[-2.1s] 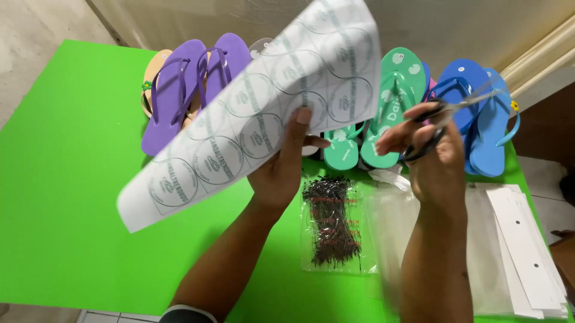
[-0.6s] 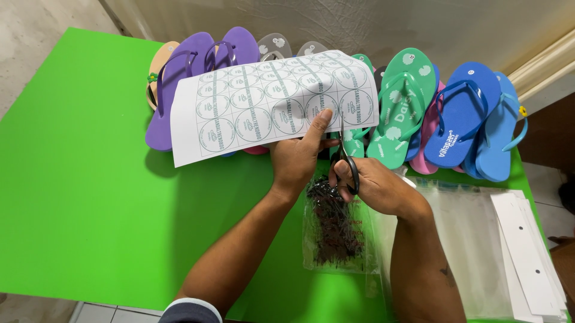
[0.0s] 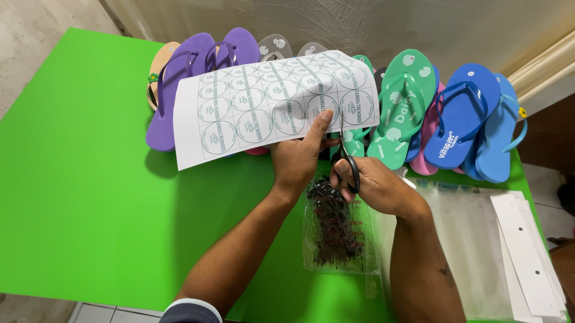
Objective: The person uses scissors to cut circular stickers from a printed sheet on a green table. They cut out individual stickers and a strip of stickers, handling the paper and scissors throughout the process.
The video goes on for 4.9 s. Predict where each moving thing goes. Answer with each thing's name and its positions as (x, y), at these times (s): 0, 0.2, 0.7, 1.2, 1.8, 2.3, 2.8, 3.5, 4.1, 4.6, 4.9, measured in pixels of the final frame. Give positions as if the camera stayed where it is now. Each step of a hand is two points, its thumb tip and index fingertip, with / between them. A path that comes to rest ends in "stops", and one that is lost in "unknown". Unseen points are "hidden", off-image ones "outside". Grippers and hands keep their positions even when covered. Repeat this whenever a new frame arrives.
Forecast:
printed sticker sheet: (274, 104) (274, 103) (273, 103) (273, 103) (277, 87) (276, 86) (276, 87) (297, 84) (295, 85) (294, 86) (292, 88)
left hand: (332, 111)/(312, 101) (331, 111)/(314, 102) (329, 110)/(317, 102) (329, 111)/(311, 101) (328, 110)/(310, 99) (325, 110)/(312, 101) (328, 109)/(316, 101) (336, 123)/(326, 117) (338, 113)/(329, 110) (337, 115)/(320, 104) (336, 115)/(319, 102)

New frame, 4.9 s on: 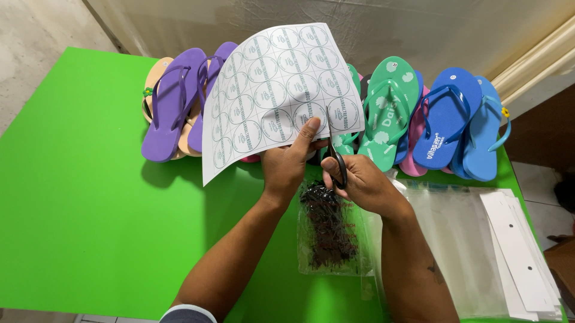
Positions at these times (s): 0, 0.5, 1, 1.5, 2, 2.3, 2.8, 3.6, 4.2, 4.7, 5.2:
printed sticker sheet: (278, 97) (276, 98) (271, 99) (286, 93) (286, 96) (283, 96) (283, 97) (288, 97) stops
black-handled scissors: (332, 149) (331, 150) (329, 149) (336, 148) (337, 148) (337, 147) (336, 146) (341, 146) stops
left hand: (320, 120)/(304, 109) (320, 120)/(304, 110) (301, 113)/(281, 105) (311, 116)/(292, 107) (311, 118)/(290, 105) (310, 118)/(286, 103) (311, 117)/(287, 102) (316, 121)/(294, 107) (317, 136)/(302, 123) (319, 128)/(300, 111) (319, 127)/(298, 109)
right hand: (322, 157)/(327, 191) (320, 157)/(327, 190) (317, 159)/(324, 188) (328, 155)/(328, 189) (329, 154)/(329, 190) (328, 154)/(327, 189) (326, 153)/(328, 188) (333, 153)/(332, 190) stops

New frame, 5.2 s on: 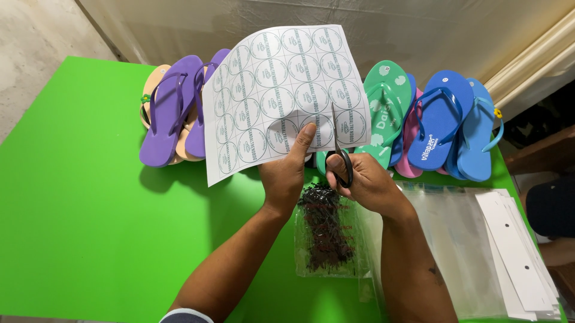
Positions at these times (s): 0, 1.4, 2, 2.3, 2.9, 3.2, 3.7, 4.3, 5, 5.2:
printed sticker sheet: (284, 99) (289, 100) (292, 99) (298, 104) (298, 102) (298, 102) (298, 102) (303, 107) (307, 105) (308, 106)
black-handled scissors: (337, 146) (343, 144) (343, 143) (353, 141) (352, 141) (352, 141) (352, 140) (357, 138) stops
left hand: (312, 130)/(292, 113) (319, 142)/(305, 130) (320, 143)/(307, 130) (332, 139)/(317, 124) (333, 137)/(318, 121) (333, 137)/(318, 120) (330, 143)/(317, 127) (336, 148)/(323, 131) stops
right hand: (328, 153)/(330, 190) (334, 150)/(333, 188) (334, 151)/(334, 188) (346, 143)/(339, 187) (345, 143)/(339, 186) (344, 144)/(338, 185) (344, 144)/(340, 185) (348, 141)/(341, 183) (349, 143)/(345, 184) (349, 144)/(346, 184)

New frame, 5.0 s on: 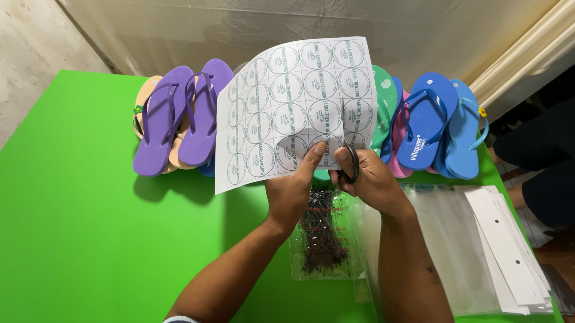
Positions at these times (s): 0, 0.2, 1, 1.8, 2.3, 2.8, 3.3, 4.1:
printed sticker sheet: (294, 111) (295, 112) (298, 109) (307, 113) (308, 113) (307, 112) (307, 113) (313, 117)
black-handled scissors: (345, 141) (344, 141) (346, 141) (357, 138) (356, 139) (356, 137) (356, 138) (365, 135)
left hand: (325, 148)/(311, 133) (324, 148)/(310, 134) (327, 147)/(311, 130) (335, 153)/(321, 134) (334, 153)/(319, 134) (332, 152)/(319, 134) (333, 154)/(321, 136) (339, 161)/(328, 140)
right hand: (336, 147)/(335, 186) (336, 147)/(336, 186) (337, 148)/(337, 186) (347, 142)/(348, 189) (346, 142)/(347, 187) (344, 142)/(347, 186) (345, 142)/(348, 185) (358, 138)/(352, 181)

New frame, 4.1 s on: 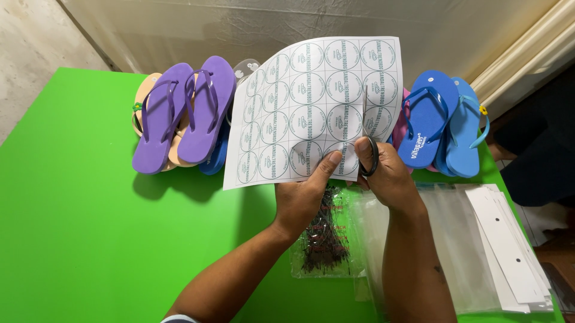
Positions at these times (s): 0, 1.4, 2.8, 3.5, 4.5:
printed sticker sheet: (314, 113) (324, 105) (324, 114) (323, 115) (332, 119)
black-handled scissors: (366, 132) (373, 128) (375, 129) (374, 129) (389, 127)
left hand: (339, 158)/(328, 136) (347, 151)/(336, 128) (351, 162)/(340, 139) (349, 161)/(336, 138) (356, 171)/(347, 147)
right hand: (359, 135)/(352, 178) (359, 131)/(358, 174) (370, 134)/(365, 175) (368, 135)/(364, 175) (386, 129)/(372, 173)

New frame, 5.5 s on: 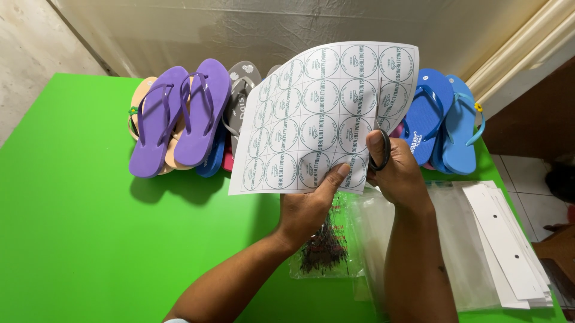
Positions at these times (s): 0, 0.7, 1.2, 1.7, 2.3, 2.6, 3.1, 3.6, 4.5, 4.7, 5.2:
printed sticker sheet: (322, 118) (321, 119) (321, 119) (328, 123) (327, 123) (326, 123) (345, 117) (365, 112) (245, 186) (240, 185) (241, 192)
black-handled scissors: (377, 126) (376, 126) (375, 126) (384, 123) (382, 123) (381, 122) (393, 124) (368, 153) (303, 182) (301, 179) (299, 180)
left hand: (347, 171)/(336, 147) (347, 169)/(336, 145) (347, 169)/(338, 147) (355, 173)/(344, 152) (355, 172)/(343, 150) (353, 171)/(343, 148) (371, 181)/(361, 161) (337, 273)/(367, 225) (250, 138)/(243, 143) (250, 140)/(243, 146) (251, 136)/(252, 147)
right hand: (374, 131)/(362, 169) (371, 131)/(362, 170) (368, 132)/(365, 171) (381, 127)/(369, 167) (377, 127)/(367, 166) (373, 127)/(366, 167) (377, 127)/(376, 167) (353, 168)/(357, 180) (290, 198)/(326, 213) (295, 193)/(325, 209) (292, 193)/(320, 212)

